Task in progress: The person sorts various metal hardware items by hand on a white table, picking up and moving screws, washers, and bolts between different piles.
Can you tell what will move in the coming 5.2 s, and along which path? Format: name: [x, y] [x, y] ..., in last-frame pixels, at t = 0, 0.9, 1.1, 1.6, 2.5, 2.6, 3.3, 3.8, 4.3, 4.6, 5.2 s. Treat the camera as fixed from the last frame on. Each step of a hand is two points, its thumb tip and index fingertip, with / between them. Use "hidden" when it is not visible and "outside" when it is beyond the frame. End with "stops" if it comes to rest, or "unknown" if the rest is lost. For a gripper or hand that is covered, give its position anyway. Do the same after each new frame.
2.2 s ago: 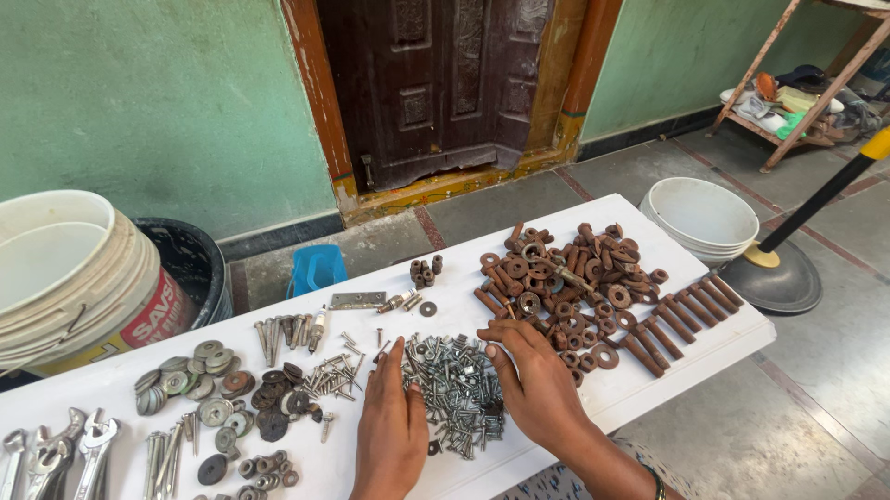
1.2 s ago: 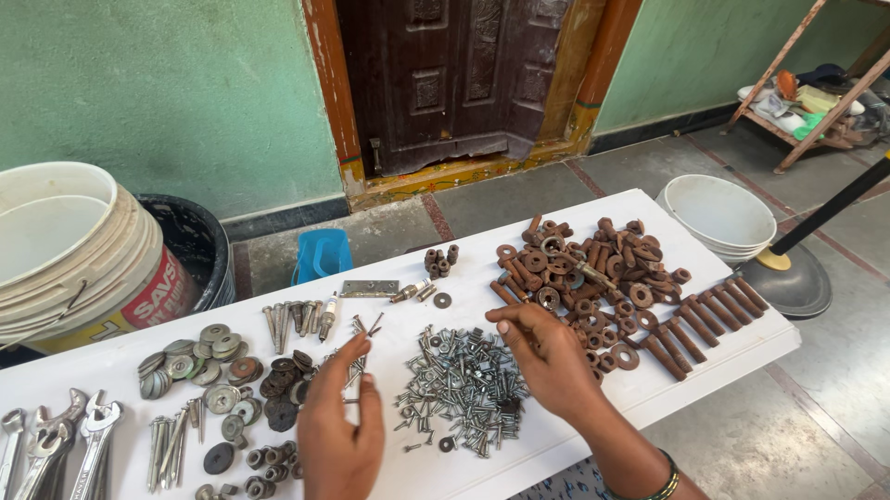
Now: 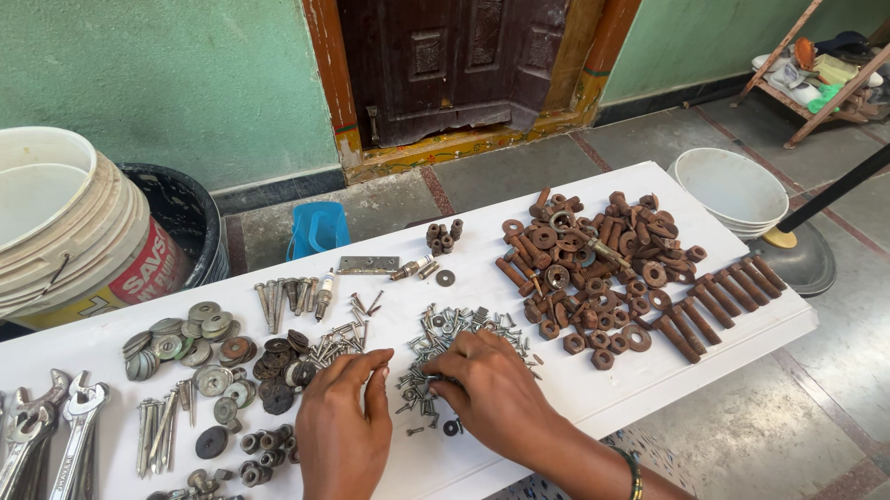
small silver hex nut: hidden [426, 363] hidden hidden hidden hidden hidden hidden hidden [373, 386] [415, 374]
small silver hex nut: hidden hidden hidden hidden hidden hidden hidden hidden hidden [500, 301] [487, 326]
left hand: [378, 374]/[384, 355] [421, 373]/[421, 360] [394, 372]/[390, 361] [392, 379]/[386, 369] [413, 402]/[402, 398] [411, 396]/[398, 398] [416, 381]/[416, 369] [421, 379]/[414, 369] [393, 373]/[395, 378] [366, 370]/[380, 370] [404, 368]/[420, 337]
right hand: [438, 389]/[429, 371] [438, 368]/[435, 359] [441, 376]/[435, 364] [448, 384]/[440, 377] [441, 373]/[439, 361] [442, 377]/[439, 360] [450, 356]/[447, 346] [458, 339]/[456, 335] [437, 348]/[439, 340] [509, 293]/[499, 299] [493, 331]/[476, 313]

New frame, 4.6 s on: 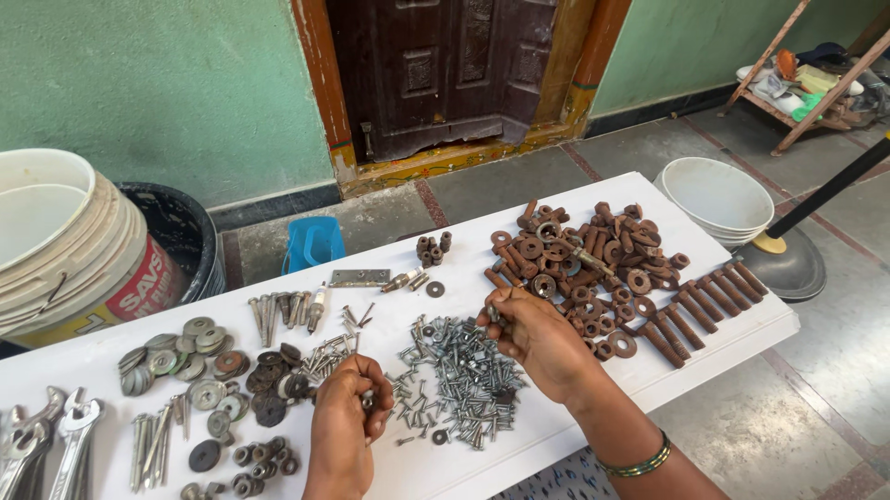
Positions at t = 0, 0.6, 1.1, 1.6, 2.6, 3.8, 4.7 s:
small silver hex nut: [369, 400] [410, 387] [384, 408] [356, 431] hidden hidden [347, 440]
small silver hex nut: [492, 312] [480, 337] [420, 398] [367, 419] hidden hidden hidden
left hand: [362, 384]/[375, 384] [399, 382]/[414, 351] [402, 382]/[429, 368] [337, 412]/[378, 373] [391, 403]/[410, 382] [379, 449]/[383, 403] [351, 450]/[352, 413]
right hand: [501, 304]/[491, 311] [485, 342]/[468, 325] [452, 391]/[417, 377] [447, 366]/[432, 353] [431, 388]/[421, 371] [425, 382]/[420, 364] [405, 406]/[401, 389]

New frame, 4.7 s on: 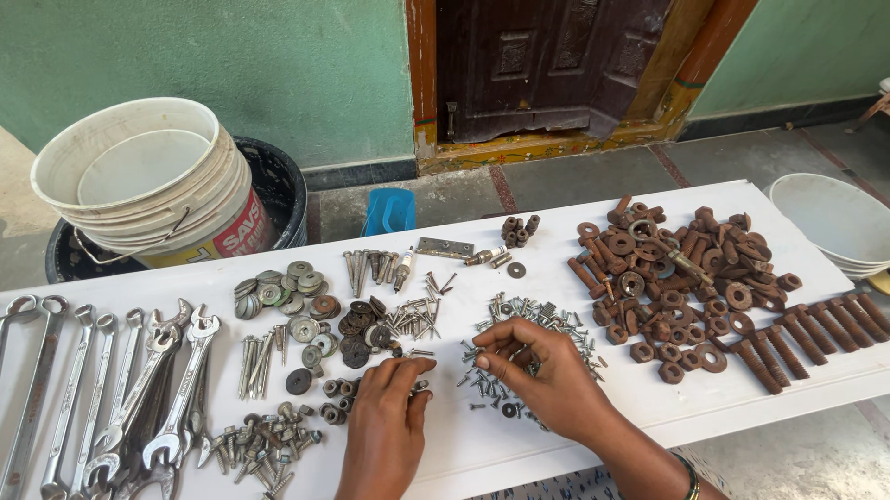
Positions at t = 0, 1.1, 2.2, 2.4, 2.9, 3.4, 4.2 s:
small silver hex nut: [421, 385] [427, 411] hidden hidden [384, 384] stops
left hand: [423, 394]/[427, 362] [442, 414]/[438, 375] [404, 399]/[401, 376] [400, 401]/[395, 376] [489, 365]/[467, 328] [538, 357]/[493, 312] [471, 321]/[461, 292]
right hand: [480, 364]/[477, 348] [474, 374]/[468, 361] [467, 371]/[463, 360] [477, 357]/[472, 349] [585, 309]/[580, 298] [584, 319]/[572, 305] [561, 317]/[559, 306]

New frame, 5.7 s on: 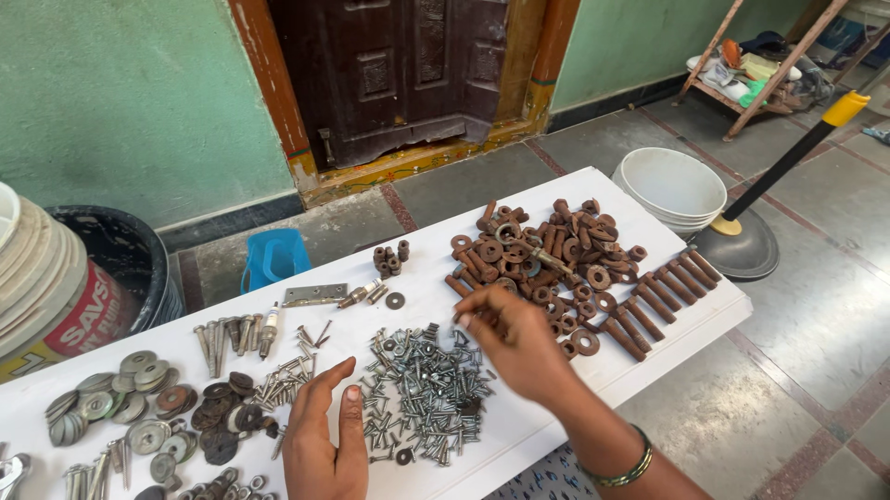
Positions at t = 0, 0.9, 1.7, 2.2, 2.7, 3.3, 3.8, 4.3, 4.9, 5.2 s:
left hand: [351, 388]/[350, 365] [346, 387]/[348, 366] [347, 391]/[346, 369] [357, 391]/[356, 368] [358, 392]/[357, 369] [363, 395]/[359, 372] [390, 400]/[380, 384] [386, 400]/[377, 393] [387, 409]/[379, 406] [392, 418]/[381, 414]
right hand: [467, 326]/[460, 318] [459, 331]/[455, 320] [430, 377]/[422, 369] [425, 391]/[410, 369] [413, 393]/[405, 365] [410, 372]/[410, 367] [399, 378]/[388, 373] [399, 400]/[387, 381] [419, 364]/[411, 328] [424, 360]/[423, 331]

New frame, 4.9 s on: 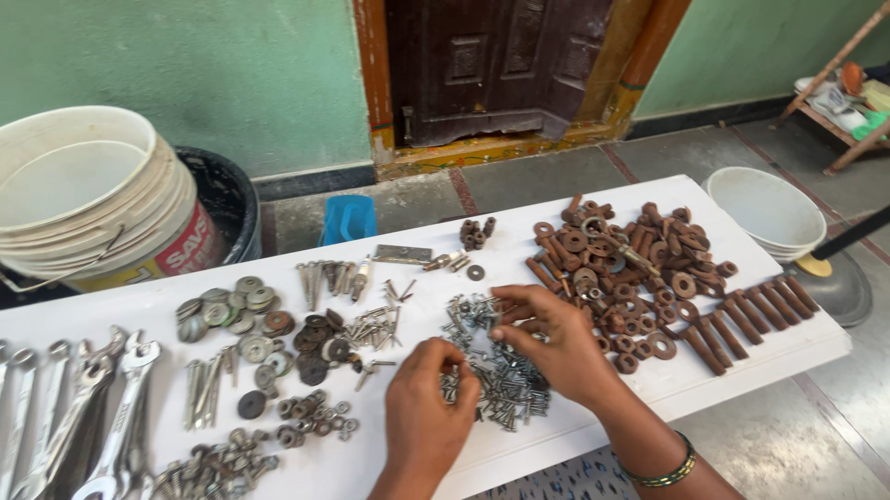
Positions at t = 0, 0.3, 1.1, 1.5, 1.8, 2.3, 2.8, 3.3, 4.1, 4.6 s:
left hand: [464, 369]/[456, 365] [465, 379]/[457, 373] [458, 383]/[455, 368] [449, 376]/[450, 374] [436, 370]/[438, 347] [428, 362]/[422, 346] [457, 362]/[448, 341] [448, 364]/[439, 337] [441, 363]/[438, 347] [489, 360]/[482, 337]
right hand: [496, 334]/[491, 301] [499, 333]/[500, 306] [266, 312]/[267, 284] [250, 314]/[243, 288] [326, 238]/[325, 215] [529, 283]/[525, 275] [536, 348]/[536, 334] [512, 347]/[511, 335] [503, 327]/[496, 315] [536, 323]/[525, 314]

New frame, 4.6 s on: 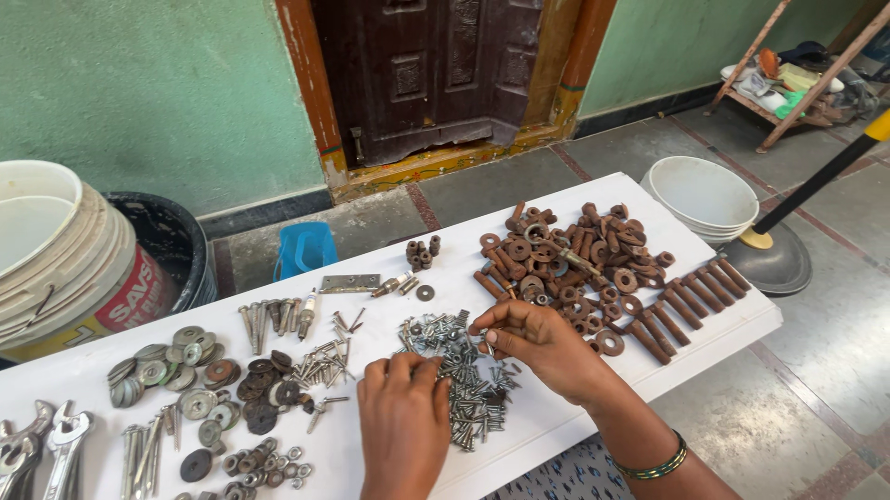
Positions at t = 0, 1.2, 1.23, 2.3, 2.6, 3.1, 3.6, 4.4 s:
silver hex-head screw: hidden [408, 362] [405, 363] [397, 365] [403, 376] [380, 364] outside hidden
left hand: [442, 381]/[433, 357] [405, 376]/[401, 360] [404, 376]/[402, 359] [394, 381]/[392, 364] [401, 390]/[397, 361] [387, 376]/[375, 353] outside outside
right hand: [485, 337]/[475, 328] [421, 365]/[423, 337] [421, 366]/[423, 339] [412, 376]/[406, 354] [416, 379]/[410, 360] [420, 392]/[402, 354] [461, 339]/[454, 316] [477, 331]/[471, 312]

